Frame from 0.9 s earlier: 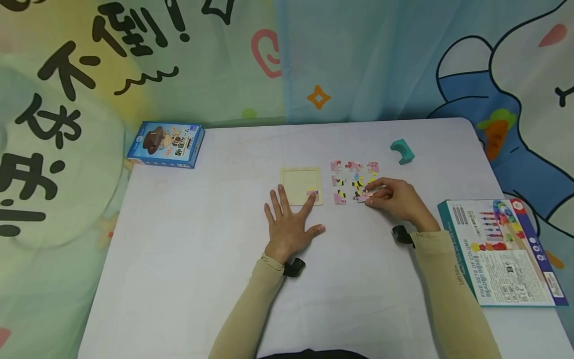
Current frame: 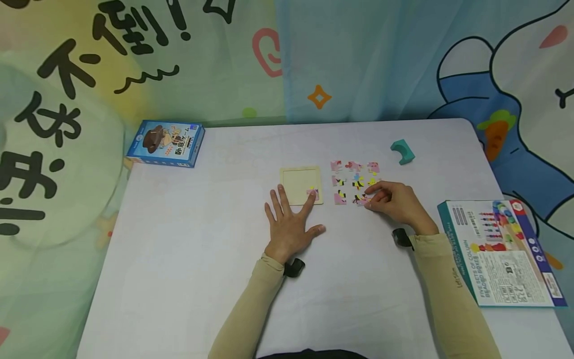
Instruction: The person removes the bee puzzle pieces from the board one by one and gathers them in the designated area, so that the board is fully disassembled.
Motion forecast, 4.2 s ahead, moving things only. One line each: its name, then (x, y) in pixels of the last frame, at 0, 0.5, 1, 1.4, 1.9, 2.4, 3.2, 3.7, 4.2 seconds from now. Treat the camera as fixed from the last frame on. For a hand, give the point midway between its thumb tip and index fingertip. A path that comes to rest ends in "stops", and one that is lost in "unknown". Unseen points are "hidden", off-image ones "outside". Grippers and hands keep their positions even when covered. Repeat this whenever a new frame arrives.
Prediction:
pink and yellow corner puzzle piece: (312, 194) (312, 194) (312, 194) (312, 194) (311, 196) (311, 196) (310, 196) (312, 195) (340, 185)
left hand: (325, 208) (314, 204) stops
right hand: (371, 199) (358, 193) (329, 190) (320, 192) (322, 194) (323, 194) (321, 195) (321, 195) (346, 183)

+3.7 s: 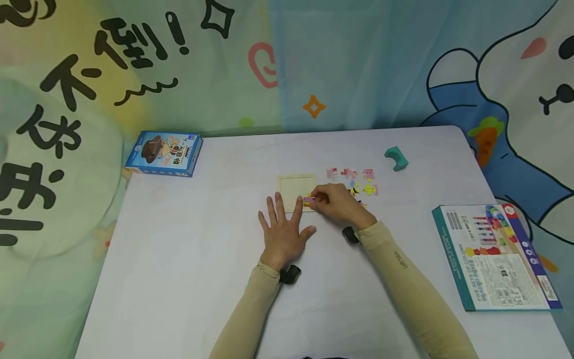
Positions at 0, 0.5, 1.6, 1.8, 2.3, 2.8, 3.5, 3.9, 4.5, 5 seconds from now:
pink and yellow corner puzzle piece: (309, 201) (336, 191) (378, 198) (378, 203) (374, 206) stops
right hand: (318, 201) (342, 189) (387, 197) (387, 201) stops

